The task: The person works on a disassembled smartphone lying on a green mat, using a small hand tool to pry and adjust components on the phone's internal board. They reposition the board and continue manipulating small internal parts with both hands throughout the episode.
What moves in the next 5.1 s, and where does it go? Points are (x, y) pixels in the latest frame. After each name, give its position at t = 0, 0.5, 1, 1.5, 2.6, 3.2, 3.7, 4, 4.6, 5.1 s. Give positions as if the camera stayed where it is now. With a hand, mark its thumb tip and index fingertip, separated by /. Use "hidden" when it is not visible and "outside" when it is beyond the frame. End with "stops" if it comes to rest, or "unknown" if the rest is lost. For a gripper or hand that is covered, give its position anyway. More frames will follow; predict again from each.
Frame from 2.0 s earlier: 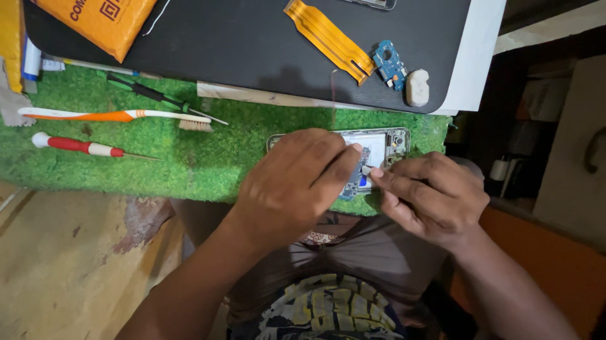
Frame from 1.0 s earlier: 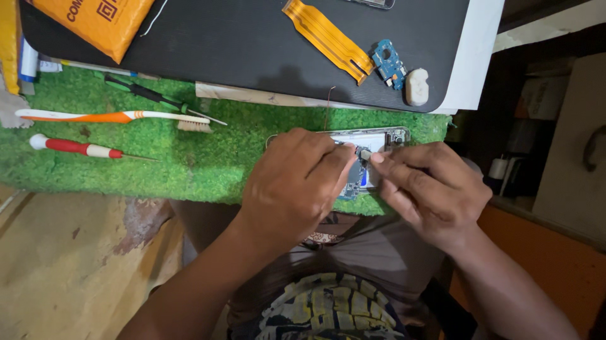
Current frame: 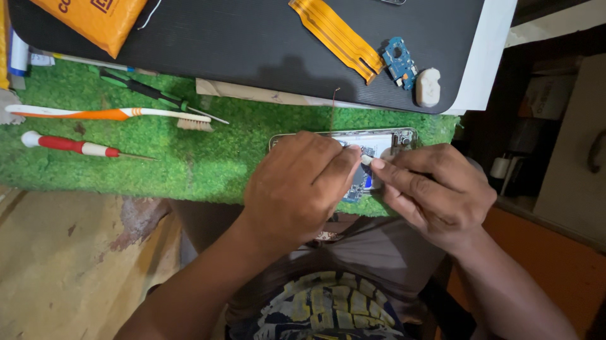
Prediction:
small metal blade tool: (372, 162) (372, 163) (372, 159) (372, 160) (372, 157) (378, 155) (381, 174) stops
left hand: (355, 170)/(354, 149) (356, 169)/(354, 150) (356, 166)/(355, 150) (357, 168)/(352, 152) (358, 168)/(353, 151) (356, 168)/(353, 154) (351, 197)/(360, 169) (351, 194)/(362, 167) (353, 187)/(362, 165) (354, 187)/(361, 165)
right hand: (377, 177)/(378, 163) (375, 175)/(376, 167) (375, 167)/(378, 160) (375, 170)/(377, 164) (372, 168)/(376, 160) (379, 165)/(385, 157) (401, 170)/(393, 164) (395, 175)/(390, 169) (389, 177)/(388, 173) (392, 178)/(386, 174)

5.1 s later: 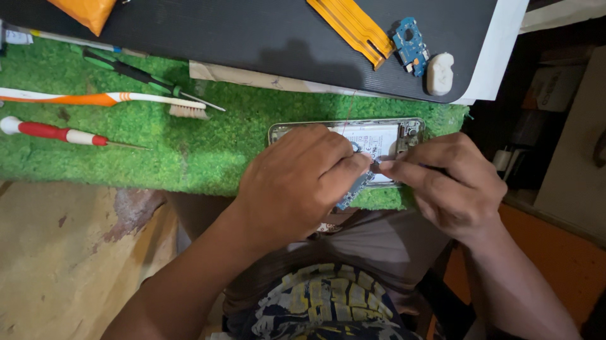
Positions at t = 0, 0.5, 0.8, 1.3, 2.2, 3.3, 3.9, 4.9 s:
small metal blade tool: (381, 167) (381, 165) (380, 166) (384, 162) (384, 164) (383, 149) stops
left hand: (356, 180)/(363, 156) (354, 172)/(363, 153) (353, 174)/(362, 153) (353, 174)/(362, 153) (353, 174)/(358, 154) (353, 165)/(356, 148) (356, 161)/(358, 147) (356, 161)/(358, 147)
right hand: (394, 170)/(389, 166) (389, 169)/(388, 163) (387, 170)/(387, 164) (392, 164)/(392, 158) (396, 158)/(388, 156) (412, 145)/(391, 146) (416, 142)/(393, 143) (406, 143)/(393, 144)

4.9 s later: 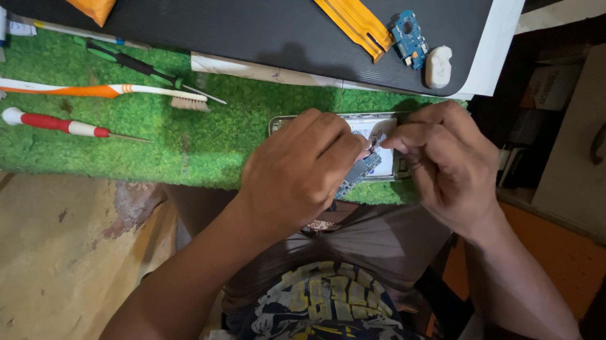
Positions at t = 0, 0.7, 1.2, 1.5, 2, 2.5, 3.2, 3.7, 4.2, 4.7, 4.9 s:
right hand: (405, 139)/(392, 140) (417, 142)/(390, 142) (414, 145)/(396, 143) (401, 141)/(392, 146) (395, 153)/(394, 143) (391, 158)/(392, 148) (389, 158)/(398, 150) (388, 155)/(394, 150) (394, 159)/(401, 151) (389, 157)/(398, 150) (390, 159)/(396, 151)

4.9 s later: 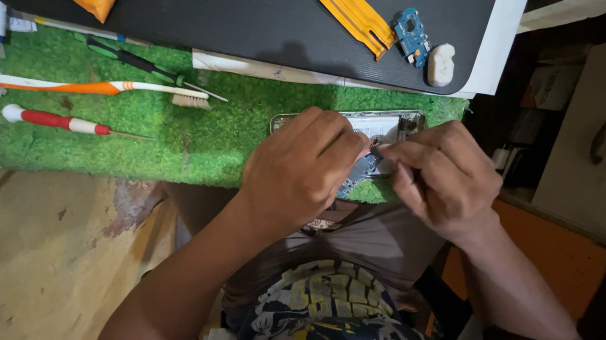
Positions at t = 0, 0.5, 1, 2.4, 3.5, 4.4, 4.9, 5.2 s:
small metal blade tool: (379, 150) (382, 148) (404, 125) (394, 196) (437, 136) (380, 164) (380, 166) (376, 169)
left hand: (361, 153)/(358, 140) (361, 153)/(359, 140) (358, 153)/(358, 141) (388, 208)/(388, 188) (346, 198)/(338, 152) (358, 206)/(358, 165) (359, 209)/(358, 166) (364, 209)/(361, 172)
right hand: (391, 158)/(396, 150) (390, 156)/(397, 151) (412, 133)/(418, 131) (412, 195)/(418, 187) (455, 141)/(456, 136) (380, 172)/(398, 185) (375, 184)/(390, 184) (380, 172)/(393, 184)

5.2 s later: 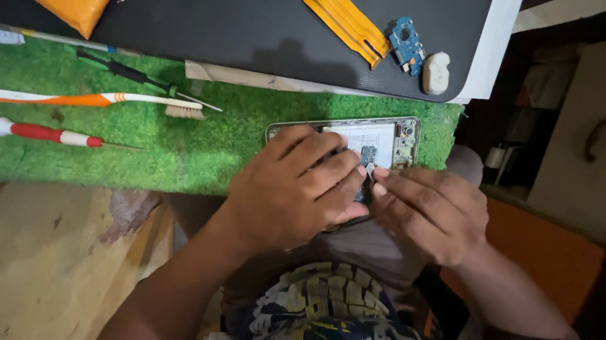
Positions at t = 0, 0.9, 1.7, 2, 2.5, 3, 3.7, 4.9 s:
blue phone mainboard: (359, 172) (360, 171) (360, 172) (360, 172) (361, 173) (357, 170) (347, 164) (340, 165)
small metal blade tool: (373, 173) (368, 177) (367, 177) (369, 175) (369, 176) (382, 169) (376, 157) (369, 157)
left hand: (361, 213)/(358, 177) (359, 216)/(352, 176) (359, 215)/(351, 176) (359, 214)/(352, 176) (360, 211)/(350, 175) (362, 216)/(361, 166) (295, 151)/(312, 131) (250, 50)/(259, 39)
right hand: (377, 175)/(390, 187) (366, 189)/(374, 188) (362, 193)/(371, 187) (368, 193)/(372, 185) (367, 188)/(372, 187) (387, 180)/(388, 180) (372, 173)/(364, 165) (359, 172)/(354, 164)

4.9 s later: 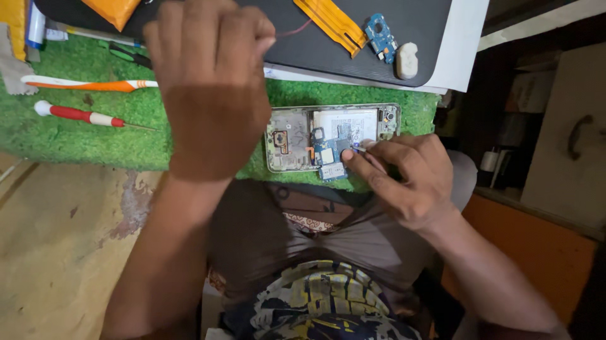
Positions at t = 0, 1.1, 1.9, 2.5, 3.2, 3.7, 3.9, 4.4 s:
small metal blade tool: (361, 149) (415, 144) (373, 122) (379, 124) hidden hidden hidden hidden
worn white eraser: (406, 60) (406, 60) (406, 60) (400, 90) (368, 139) (356, 161) (355, 150) (353, 167)
thin red antenna cable: (292, 31) (273, 31) stops
left hand: (252, 48)/(259, 39) (335, 128)/(327, 128) (348, 204)/(335, 129) (338, 189)/(335, 138) (343, 193)/(343, 140) (344, 195)/(343, 138) (343, 198)/(343, 131) (344, 194)/(343, 128)
right hand: (352, 166)/(347, 156) (423, 148)/(431, 145) (388, 133)/(389, 119) (411, 102)/(417, 77) (382, 149)/(385, 128) (367, 171)/(379, 163) (368, 155)/(393, 140) (365, 174)/(384, 156)

